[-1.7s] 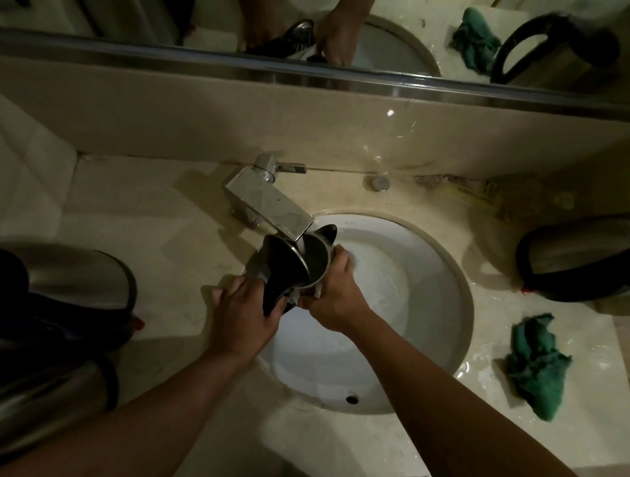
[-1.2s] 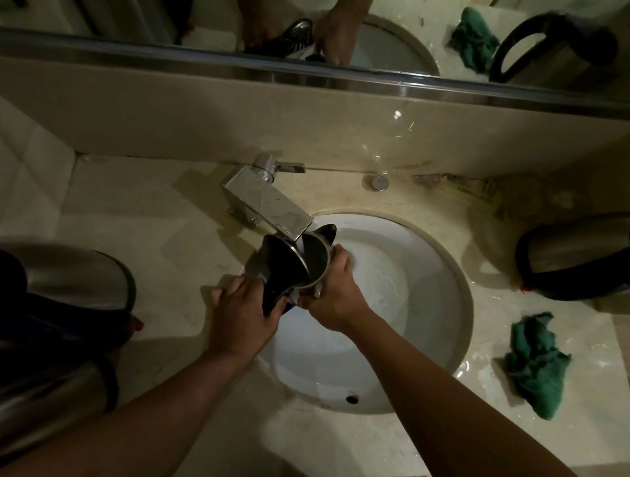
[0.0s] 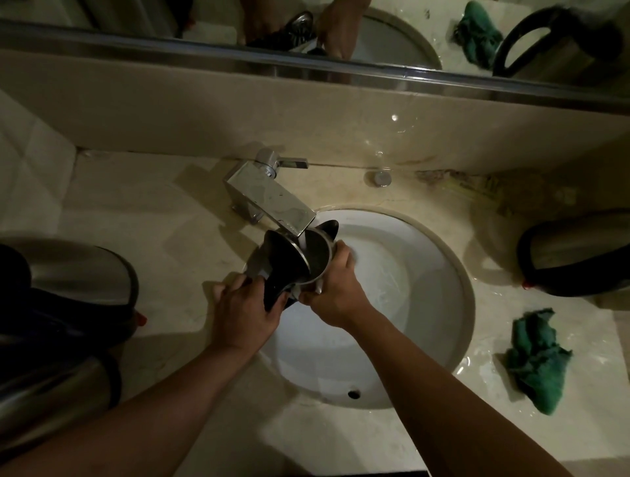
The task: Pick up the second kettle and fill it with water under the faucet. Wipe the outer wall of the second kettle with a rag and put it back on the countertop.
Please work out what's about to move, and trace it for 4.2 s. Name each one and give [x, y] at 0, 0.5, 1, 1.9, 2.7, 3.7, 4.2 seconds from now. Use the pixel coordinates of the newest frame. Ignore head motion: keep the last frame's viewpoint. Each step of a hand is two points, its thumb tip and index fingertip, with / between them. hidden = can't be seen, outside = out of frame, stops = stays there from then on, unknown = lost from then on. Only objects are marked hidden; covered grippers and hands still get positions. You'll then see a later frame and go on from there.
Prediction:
steel kettle with black handle: [299, 262] [306, 270] [291, 275] [317, 283] [408, 353] [559, 440] [494, 425]
green rag: [537, 359] [537, 359] [537, 359] [537, 359] [553, 361] [550, 307] [531, 303]
left hand: [277, 299]/[264, 297] [279, 296]/[260, 300] [278, 300]/[264, 301] [288, 314]/[272, 318] [398, 370]/[389, 356] outside [499, 451]/outside
right hand: [293, 296]/[325, 243] [305, 165]/[312, 153] [294, 237]/[288, 222] [500, 363]/[501, 323] [571, 343]/[557, 341] [594, 335]/[509, 293] [560, 358]/[487, 301]

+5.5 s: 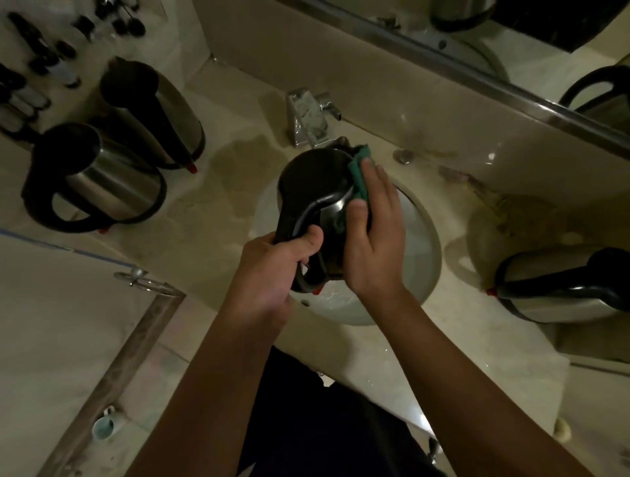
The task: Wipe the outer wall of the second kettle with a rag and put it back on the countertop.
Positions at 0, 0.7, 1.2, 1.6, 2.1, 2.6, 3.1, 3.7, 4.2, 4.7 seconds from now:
steel kettle with black handle: [319, 211] [328, 166] [326, 172] [331, 141] [351, 158] [359, 136] [354, 105] [371, 131] [373, 135] [348, 149]
green rag: [358, 171] [402, 153] [422, 151] [419, 147] [431, 174] [417, 189] [403, 203] [468, 112] [446, 156] [436, 140]
left hand: [317, 231]/[308, 256] [320, 197]/[300, 221] [314, 203]/[308, 208] [320, 180]/[297, 203] [329, 205]/[318, 183] [293, 151]/[282, 165] [324, 156]/[327, 151] [350, 173]/[352, 179] [350, 176]/[352, 178] [334, 181]/[319, 186]
right hand: [361, 197]/[367, 163] [387, 180]/[393, 131] [396, 184]/[398, 126] [389, 175]/[399, 113] [389, 121]/[370, 130] [353, 153]/[329, 165] [410, 193]/[377, 166] [427, 139]/[430, 95] [441, 147]/[417, 125] [410, 148]/[401, 119]

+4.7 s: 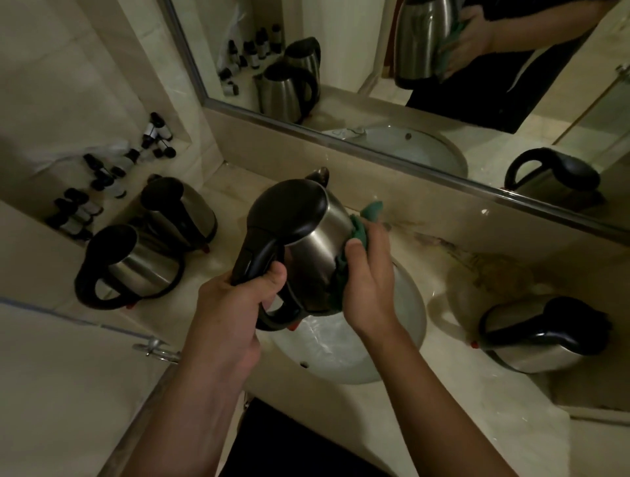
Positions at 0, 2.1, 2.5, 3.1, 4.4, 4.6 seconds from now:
steel kettle with black handle: [298, 248] hidden [329, 226] [405, 253] [478, 286] [474, 286]
green rag: [357, 236] hidden [357, 313] [477, 242] [501, 294] [501, 294]

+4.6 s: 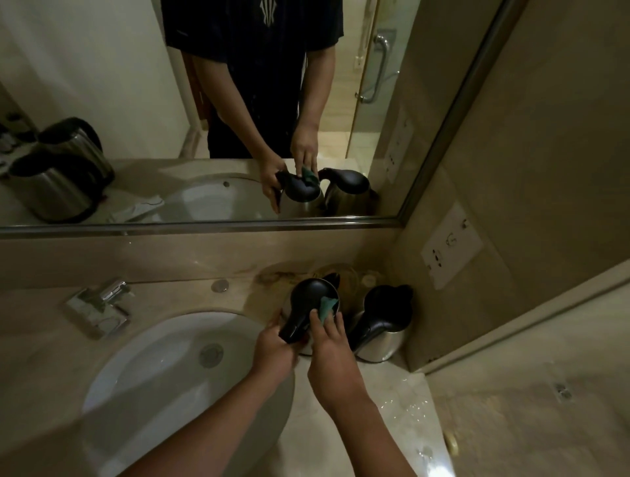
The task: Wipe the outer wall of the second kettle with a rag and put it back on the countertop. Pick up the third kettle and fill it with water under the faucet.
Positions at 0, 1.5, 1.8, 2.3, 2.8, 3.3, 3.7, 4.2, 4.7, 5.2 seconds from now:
steel kettle with black handle: hidden outside outside outside [104, 397] [136, 365] [139, 361] stops
green rag: [328, 307] [309, 407] stops
left hand: [312, 335]/[301, 314] outside outside outside [71, 426]/[69, 393] [109, 391]/[104, 353] [115, 386]/[108, 356] [117, 387]/[113, 369] [120, 380]/[115, 353] [121, 390]/[116, 368]
right hand: [327, 349]/[318, 300] outside outside outside [121, 288]/[116, 300] [127, 386]/[155, 344] [105, 393]/[162, 336] [116, 383]/[163, 332] [107, 381]/[161, 329] [101, 384]/[163, 334]

